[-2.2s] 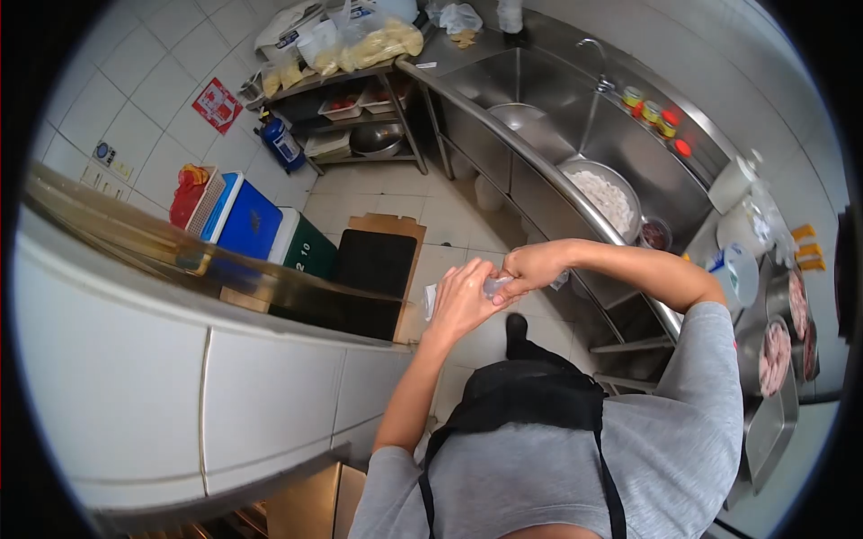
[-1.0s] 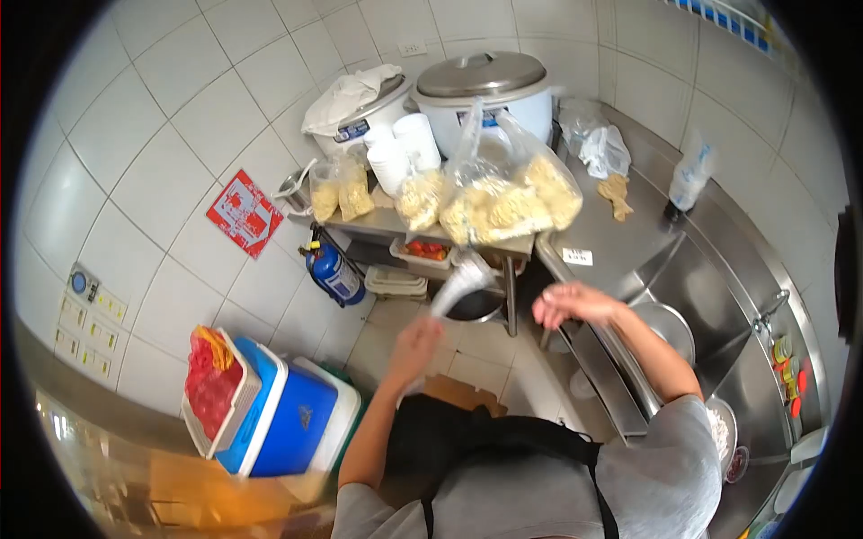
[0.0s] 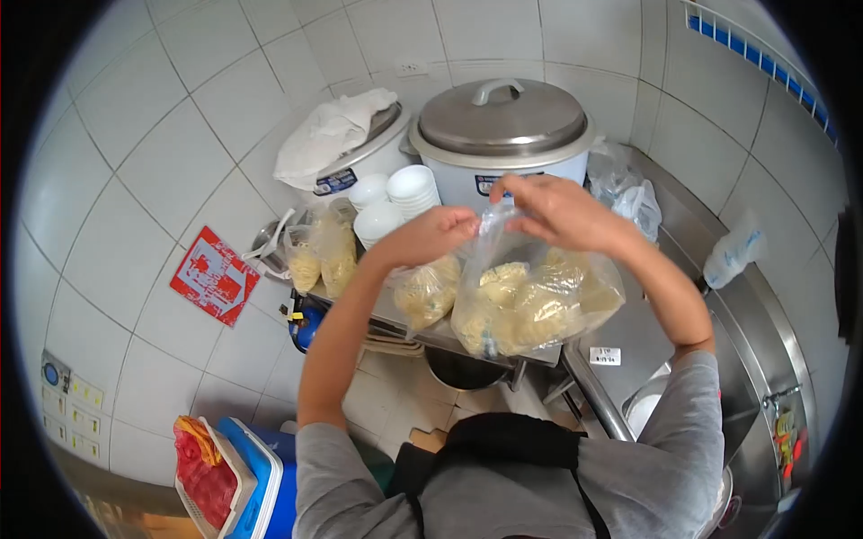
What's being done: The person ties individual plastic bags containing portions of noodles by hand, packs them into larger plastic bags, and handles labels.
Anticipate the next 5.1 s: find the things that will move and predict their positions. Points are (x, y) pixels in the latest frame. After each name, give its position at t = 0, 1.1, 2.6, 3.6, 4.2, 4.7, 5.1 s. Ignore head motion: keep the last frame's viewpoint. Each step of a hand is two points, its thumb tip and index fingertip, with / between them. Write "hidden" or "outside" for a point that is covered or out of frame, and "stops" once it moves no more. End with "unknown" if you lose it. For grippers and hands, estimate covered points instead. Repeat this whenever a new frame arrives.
empty clear plastic bag: (483, 243) (414, 279) (405, 298) hidden hidden hidden hidden
small bag of noodles: (338, 259) (338, 259) (338, 259) (335, 271) (359, 287) (369, 297) (377, 304)
left hand: (478, 228)/(481, 238) (440, 268)/(435, 254) (410, 255)/(429, 263) (323, 327)/(327, 320) (315, 288)/(311, 279) (332, 261)/(332, 254) (339, 273)/(342, 261)
right hand: (514, 219)/(505, 206) (426, 254)/(423, 244) (432, 255)/(431, 244) (293, 261)/(290, 230) (315, 252)/(323, 246) (287, 257)/(299, 257) (299, 255)/(306, 256)

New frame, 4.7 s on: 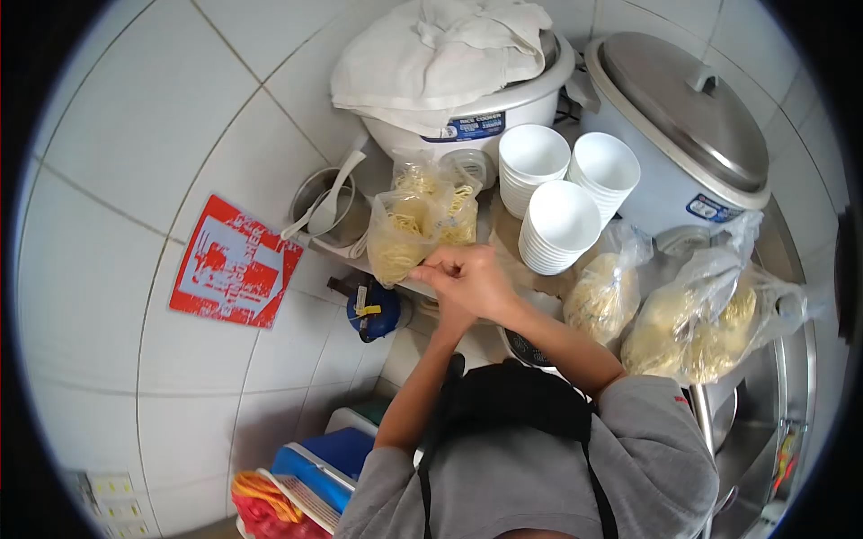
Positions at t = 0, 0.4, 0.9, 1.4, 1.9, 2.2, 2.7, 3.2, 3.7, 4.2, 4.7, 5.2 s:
small bag of noodles: (476, 288) (481, 294) (488, 302) (482, 294) (472, 265) (463, 333) (449, 313) hidden hidden hidden (475, 308) (453, 296)
left hand: (492, 276)/(478, 256) (483, 283)/(487, 263) (499, 297)/(506, 282) (486, 287)/(491, 280) (467, 272)/(470, 266) (439, 303)/(448, 294) (446, 280)/(454, 275) (464, 278)/(466, 274) (457, 275)/(462, 276) (467, 278)/(472, 285) (465, 290)/(460, 271) (384, 242)/(375, 226)
right hand: (418, 277)/(437, 272) (437, 269)/(448, 269) (500, 303)/(500, 285) (493, 288)/(497, 284) (492, 284)/(489, 309) (451, 312)/(445, 303) (454, 298)/(456, 286) (467, 295)/(472, 287) (471, 299)/(475, 295) (467, 296)/(474, 294) (469, 280)/(480, 276) (454, 248)/(436, 222)

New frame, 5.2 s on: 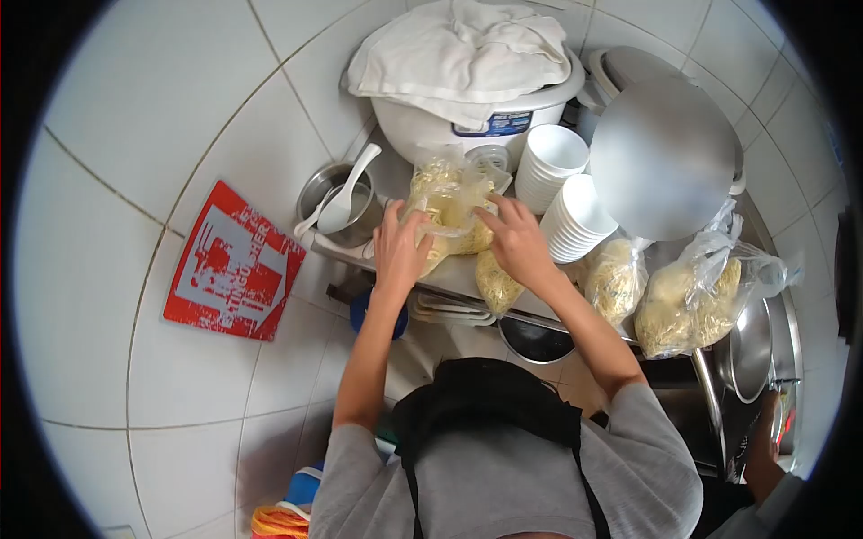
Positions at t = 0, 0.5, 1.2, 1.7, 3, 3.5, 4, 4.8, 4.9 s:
small bag of noodles: (431, 243) (403, 240) (425, 262) (443, 272) hidden (433, 270) (454, 209) (427, 271) (425, 270)
left hand: (426, 232)/(418, 215) (363, 226)/(352, 226) (423, 251)/(413, 232) (438, 239)/(434, 230) (434, 240)/(431, 223) (440, 245)/(428, 233) (433, 217)/(435, 210) (414, 239)/(420, 236) (413, 238)/(418, 236)
right hand: (498, 236)/(483, 210) (398, 219)/(392, 206) (368, 254)/(379, 236) (413, 242)/(423, 234) (438, 252)/(439, 241) (444, 214)/(466, 233) (460, 238)/(465, 262) (422, 250)/(424, 242) (422, 248)/(425, 241)

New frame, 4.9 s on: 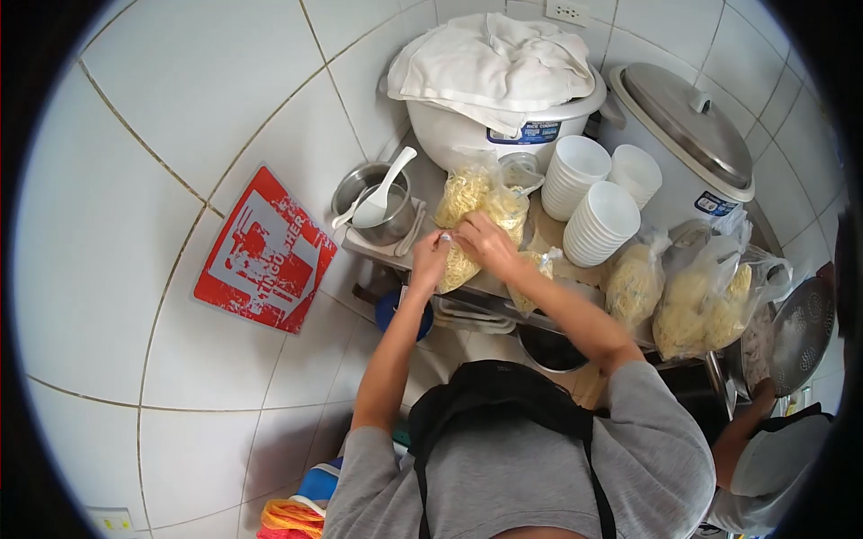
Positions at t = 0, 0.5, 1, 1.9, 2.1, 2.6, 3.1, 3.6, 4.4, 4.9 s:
small bag of noodles: (458, 267) (463, 267) (460, 267) (446, 240) (437, 237) (430, 245) stops
small bag of noodles: (504, 212) (504, 212) (504, 212) (504, 212) (493, 227) (490, 241) (492, 253) (493, 264) (499, 253) (559, 200)
left hand: (447, 236)/(452, 235) (453, 247)/(456, 246) (448, 253)/(452, 252) (452, 245)/(434, 230) (450, 238)/(421, 222) (515, 240)/(494, 211) (499, 245)/(488, 233) (494, 241)/(487, 230) (508, 234)/(500, 226) (515, 220)/(518, 213)
right hand: (458, 244)/(462, 237) (462, 253)/(466, 251) (460, 261)/(463, 259) (475, 213)/(482, 202) (507, 188)/(524, 170) (462, 222)/(477, 219) (466, 244)/(486, 243) (480, 241)/(485, 236) (523, 216)/(528, 226) (506, 237)/(501, 230)

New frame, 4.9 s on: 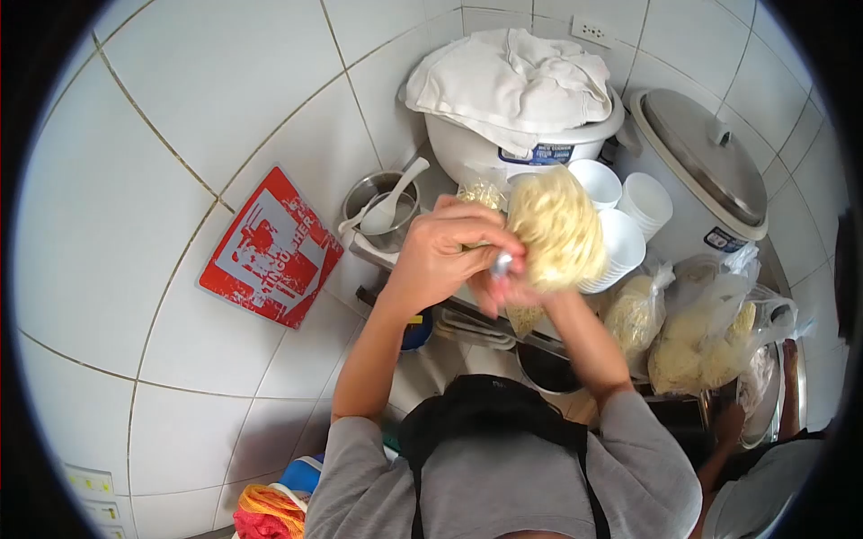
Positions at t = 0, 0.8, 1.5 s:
small bag of noodles: (554, 229) (474, 292) (470, 280)
left hand: (506, 246)/(510, 240) (473, 256)/(472, 255) (480, 259)/(480, 266)

